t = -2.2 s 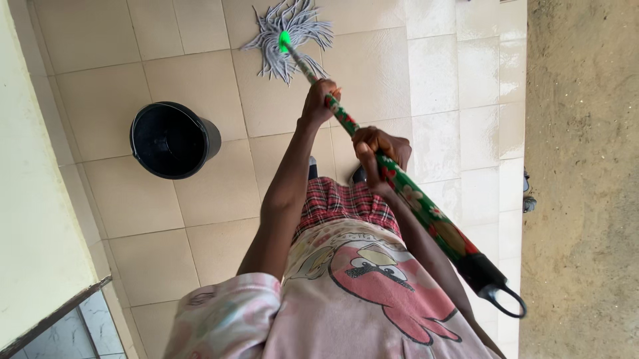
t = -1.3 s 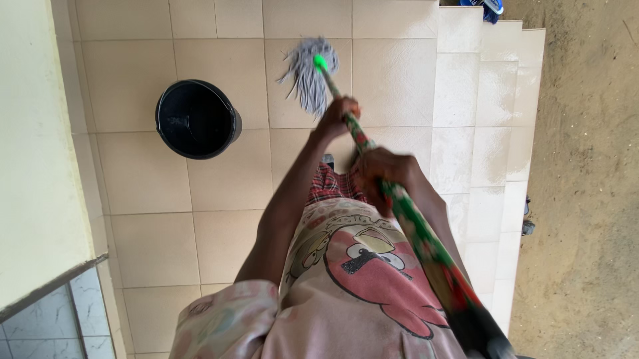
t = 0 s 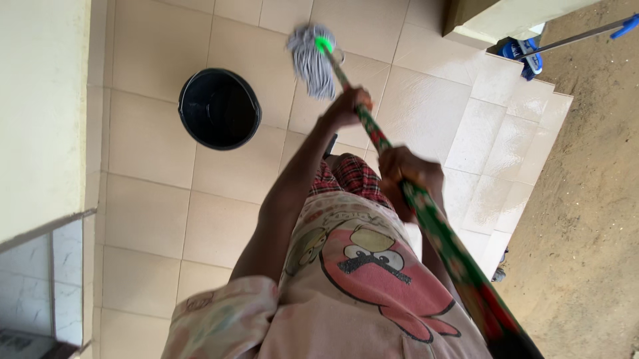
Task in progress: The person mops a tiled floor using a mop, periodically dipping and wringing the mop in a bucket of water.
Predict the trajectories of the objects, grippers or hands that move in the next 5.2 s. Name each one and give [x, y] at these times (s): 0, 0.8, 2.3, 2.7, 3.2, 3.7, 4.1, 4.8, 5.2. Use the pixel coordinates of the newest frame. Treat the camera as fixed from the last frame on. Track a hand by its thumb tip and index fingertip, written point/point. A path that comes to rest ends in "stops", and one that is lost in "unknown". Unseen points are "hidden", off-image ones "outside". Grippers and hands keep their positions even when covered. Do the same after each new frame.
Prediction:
string mop with green floral handle: [371, 128] [306, 80] [195, 90] [209, 143] [204, 108] [265, 99] [280, 113] [270, 156] [243, 174]
left hand: [371, 112]/[367, 111] [308, 69]/[292, 74] [217, 95]/[204, 106] [220, 131]/[214, 146] [220, 86]/[213, 95] [277, 83]/[264, 96] [290, 98]/[278, 111] [283, 137]/[269, 149] [257, 144]/[251, 151]
right hand: [380, 175]/[394, 186] [320, 105]/[338, 104] [168, 76]/[188, 74] [189, 156]/[206, 148] [173, 145]/[186, 137] [243, 114]/[262, 119] [260, 126]/[284, 129] [245, 191]/[271, 191] [210, 228]/[231, 227]

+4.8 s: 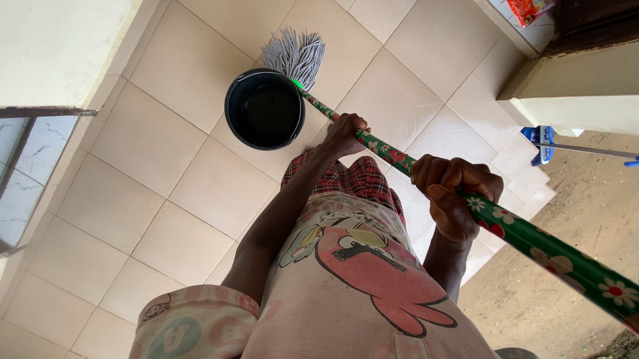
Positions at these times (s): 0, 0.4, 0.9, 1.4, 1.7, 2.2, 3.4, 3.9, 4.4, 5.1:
string mop with green floral handle: [385, 152] [339, 154] [356, 170] [425, 194] [414, 136] [415, 134] [327, 73] [353, 107] [362, 155] [404, 145]
left hand: [368, 132]/[352, 137] [335, 126]/[328, 130] [351, 147]/[332, 141] [414, 159]/[402, 163] [408, 110]/[397, 114] [384, 97]/[373, 106] [306, 56]/[297, 61] [334, 84]/[328, 89] [362, 116]/[352, 112] [391, 131]/[370, 138]
right hand: [432, 190]/[449, 199] [341, 202]/[361, 209] [371, 223]/[390, 234] [457, 260]/[470, 272] [431, 192]/[452, 202] [483, 186]/[487, 190] [361, 72]/[381, 91] [377, 155]/[397, 158] [358, 237]/[373, 247] [416, 200]/[446, 181]

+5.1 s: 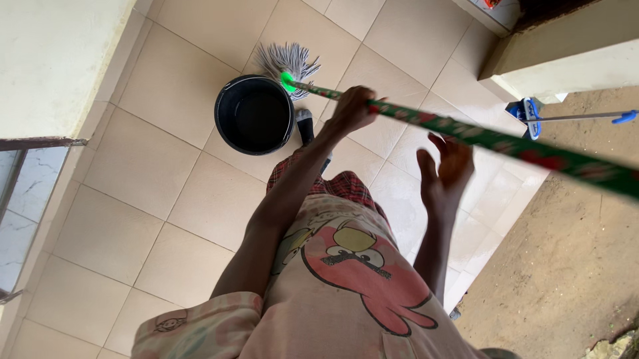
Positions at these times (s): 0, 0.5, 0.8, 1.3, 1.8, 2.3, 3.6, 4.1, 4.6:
string mop with green floral handle: [399, 113] [442, 70] [351, 68] [236, 57] [245, 70] [252, 67] [217, 29] [209, 54] [197, 67]
left hand: [385, 101]/[365, 111] [449, 92]/[432, 89] [317, 136]/[312, 87] [264, 92]/[259, 96] [258, 92]/[255, 77] [262, 100]/[257, 80] [202, 20]/[198, 54] [209, 94]/[196, 45] [237, 83]/[227, 100]
right hand: [422, 145]/[449, 119] [345, 115]/[353, 95] [326, 65]/[331, 84] [169, 26]/[187, 51] [185, 68]/[201, 84] [196, 71]/[208, 88] [231, 107]/[237, 90] [182, 41]/[199, 71] [155, 13]/[170, 21]

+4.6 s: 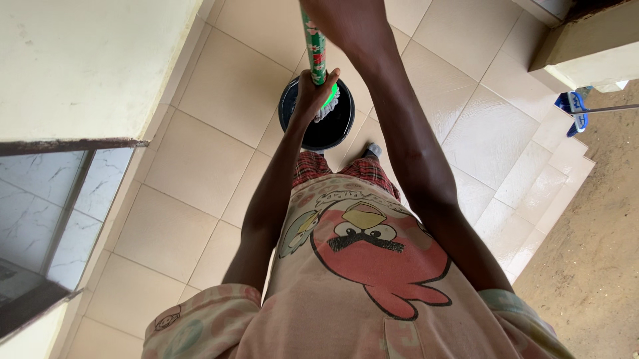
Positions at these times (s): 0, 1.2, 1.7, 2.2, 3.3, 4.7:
string mop with green floral handle: [316, 55] [346, 37] [361, 43] [346, 70] [435, 78] [452, 73]
left hand: [339, 72]/[326, 89] [359, 59]/[346, 64] [379, 46]/[371, 65] [377, 107]/[364, 87] [413, 109]/[408, 110] [412, 117]/[405, 115]
right hand: [307, 0]/[315, 9] outside [359, 86]/[331, 100] [359, 75]/[332, 82] [331, 108]/[335, 96] [323, 93]/[320, 88]

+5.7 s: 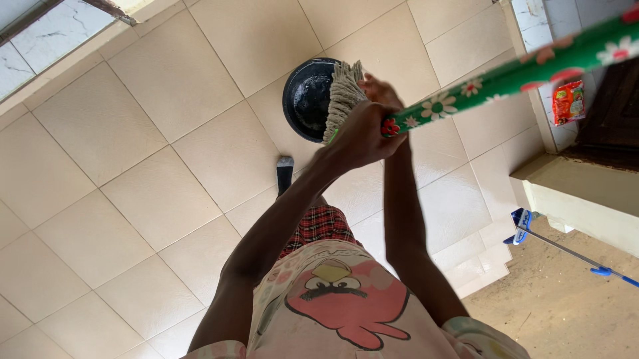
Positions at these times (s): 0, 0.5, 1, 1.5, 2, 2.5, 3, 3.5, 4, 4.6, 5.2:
string mop with green floral handle: [449, 103] [437, 103] [460, 134] [468, 138] [462, 163] [447, 152] [418, 127] [354, 95] [357, 88] [352, 97] [308, 80]
black plastic bucket: [315, 100] [315, 100] [315, 100] [315, 100] [315, 100] [315, 100] [315, 100] [315, 100] [323, 100] [321, 101] [288, 125]
left hand: [407, 134]/[404, 131] [393, 151]/[382, 153] [415, 162]/[406, 161] [420, 166]/[415, 147] [411, 183]/[414, 177] [406, 175]/[401, 174] [382, 157]/[381, 149] [320, 135]/[319, 130] [312, 123]/[310, 122] [303, 137]/[300, 137] [253, 183]/[252, 189]
right hand: [350, 74]/[345, 80] [348, 58]/[349, 48] [345, 56]/[344, 48] [348, 90]/[355, 85] [338, 56]/[351, 80] [351, 65]/[357, 88] [341, 84]/[339, 98] [325, 120]/[332, 123] [343, 121]/[354, 124] [347, 108]/[350, 110] [289, 129]/[290, 143]

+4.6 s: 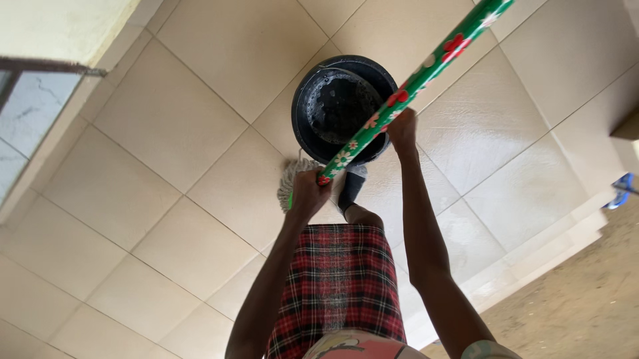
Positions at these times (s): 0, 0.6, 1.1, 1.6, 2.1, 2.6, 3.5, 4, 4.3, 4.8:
string mop with green floral handle: [389, 108] [322, 114] [237, 160] [169, 190] [141, 239] [297, 346] outside outside outside [297, 291]
black plastic bucket: [342, 110] [310, 174] [211, 232] [160, 213] stops
left hand: [331, 178]/[327, 178] [280, 266]/[280, 271] [209, 280]/[206, 285] [151, 275]/[147, 278] [159, 292]/[157, 293] [281, 276]/[273, 272] [352, 311]/[337, 316] [313, 265]/[291, 258] [294, 325]/[289, 328] [324, 209]/[320, 182]
right hand: [380, 113]/[384, 113] [311, 182]/[316, 201] [222, 236]/[228, 255] [170, 223]/[177, 233] [121, 264]/[87, 293] outside outside outside outside outside

